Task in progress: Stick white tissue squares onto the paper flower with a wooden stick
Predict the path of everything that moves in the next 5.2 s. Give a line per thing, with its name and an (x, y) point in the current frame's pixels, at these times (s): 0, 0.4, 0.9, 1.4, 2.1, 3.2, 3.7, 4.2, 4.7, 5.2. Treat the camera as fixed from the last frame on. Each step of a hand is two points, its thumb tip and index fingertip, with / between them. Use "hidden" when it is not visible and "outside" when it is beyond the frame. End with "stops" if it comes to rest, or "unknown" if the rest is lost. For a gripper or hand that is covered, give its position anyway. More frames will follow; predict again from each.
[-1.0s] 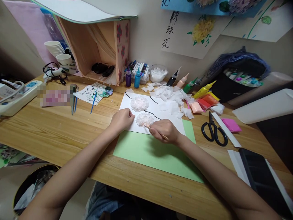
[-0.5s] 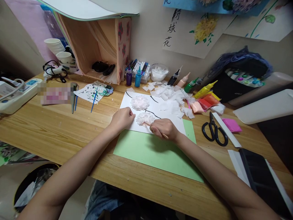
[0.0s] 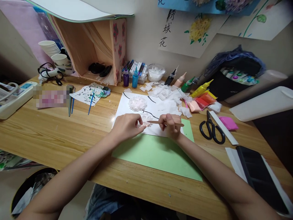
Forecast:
wooden stick: (166, 123) (164, 127) (164, 130) (156, 128) (149, 112) (175, 108) (164, 121) (163, 128) (158, 135) (154, 123)
white tissue square: hidden hidden hidden hidden hidden (164, 108) (149, 123) (146, 125) (144, 126) (145, 123)
left hand: (146, 126)/(140, 126) (143, 125)/(141, 128) (142, 122)/(139, 123) (138, 115)/(135, 119) (132, 114)/(130, 116) (131, 114)/(129, 116) (145, 121)/(142, 122) (141, 126)/(140, 129) (143, 124)/(139, 126) (134, 116)/(130, 118)
right hand: (166, 114)/(163, 130) (163, 119)/(164, 134) (163, 124)/(161, 137) (155, 122)/(154, 134) (144, 100)/(147, 117) (169, 107)/(170, 108) (155, 124)/(160, 123) (166, 128)/(159, 134) (157, 133)/(155, 140) (154, 115)/(156, 130)

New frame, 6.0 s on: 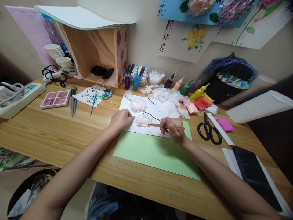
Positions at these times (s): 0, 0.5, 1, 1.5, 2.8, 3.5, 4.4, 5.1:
wooden stick: (166, 126) (157, 129) (152, 110) (171, 108) (175, 107) (169, 108) (166, 122) (163, 125)
white tissue square: hidden hidden hidden hidden (166, 114) (162, 112) (151, 126) (149, 125)
left hand: (135, 117)/(131, 119) (135, 117)/(131, 119) (135, 117)/(131, 119) (135, 117)/(131, 119) (134, 116)/(131, 119) (134, 117)/(131, 119) (148, 129)/(147, 131) (146, 123)/(144, 126)
right hand: (166, 118)/(164, 134) (154, 124)/(156, 136) (149, 99)/(151, 112) (170, 101)/(165, 113) (170, 111)/(170, 110) (165, 111)/(165, 111) (159, 122)/(163, 129) (155, 124)/(160, 132)

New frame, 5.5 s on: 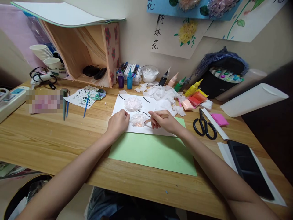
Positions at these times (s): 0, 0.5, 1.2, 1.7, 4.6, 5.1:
wooden stick: (155, 119) (153, 110) (157, 133) (157, 134) (168, 109) (173, 108)
right hand: (149, 112)/(156, 125) (145, 100)/(153, 113) (153, 130)/(157, 139) (151, 132)/(156, 139) (163, 113)/(163, 112) (165, 112)/(166, 112)

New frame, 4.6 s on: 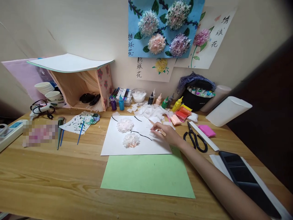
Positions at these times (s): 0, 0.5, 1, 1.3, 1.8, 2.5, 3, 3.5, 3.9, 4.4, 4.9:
wooden stick: (157, 128) (161, 126) (152, 135) (150, 139) (157, 151) (153, 151) (153, 152) (152, 150) (152, 150) (149, 145) (147, 136)
white tissue square: (152, 132) (154, 131) (144, 145) (140, 149) (138, 146) (136, 148) (138, 148) (139, 147) (138, 148) (138, 146) hidden
right hand: (153, 132)/(153, 131) (155, 130)/(156, 131) (146, 142)/(150, 139) (143, 146)/(148, 143) (161, 146)/(157, 159) (153, 146)/(152, 158) (153, 147)/(152, 160) (153, 145)/(151, 158) (152, 144)/(150, 157) (148, 136)/(150, 151) (145, 124)/(147, 139)

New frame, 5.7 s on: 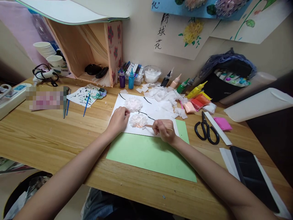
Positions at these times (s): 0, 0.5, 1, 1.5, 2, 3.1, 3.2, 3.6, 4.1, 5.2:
wooden stick: (158, 128) (157, 114) (177, 111) (172, 104) (164, 116) (152, 131) (152, 131) (152, 131) (151, 134) (149, 128)
white tissue square: hidden hidden hidden (166, 108) (151, 119) (141, 130) stops
left hand: (128, 115)/(130, 114) (128, 114)/(130, 115) (128, 114)/(130, 114) (128, 114)/(129, 114) (129, 111)/(128, 112) (136, 130)/(135, 131) (136, 129)/(136, 130) (136, 126)/(135, 129) (134, 125)/(133, 127) (124, 116)/(125, 117)
right hand: (158, 120)/(157, 136) (155, 103)/(157, 119) (174, 104)/(171, 117) (166, 109)/(167, 108) (156, 118)/(158, 117) (154, 126)/(149, 137) (154, 126)/(148, 137) (153, 126)/(148, 136) (151, 132)/(147, 140) (147, 122)/(148, 136)

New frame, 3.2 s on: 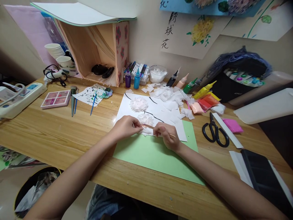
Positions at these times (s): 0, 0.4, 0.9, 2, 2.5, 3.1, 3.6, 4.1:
wooden stick: (159, 131) (159, 131) (158, 134) (156, 128) (156, 130) (150, 119) (151, 112) (154, 117)
left hand: (142, 129)/(141, 130) (142, 126)/(140, 128) (140, 124)/(139, 127) (130, 115)/(131, 116) (130, 115)/(131, 116) (130, 115)/(131, 117) (143, 126)/(141, 125) (141, 124)/(140, 126)
right hand: (161, 126)/(155, 137) (160, 126)/(154, 136) (159, 132)/(153, 140) (154, 122)/(154, 136) (155, 126)/(153, 137) (147, 109)/(149, 126) (148, 103)/(148, 113) (150, 103)/(152, 122)

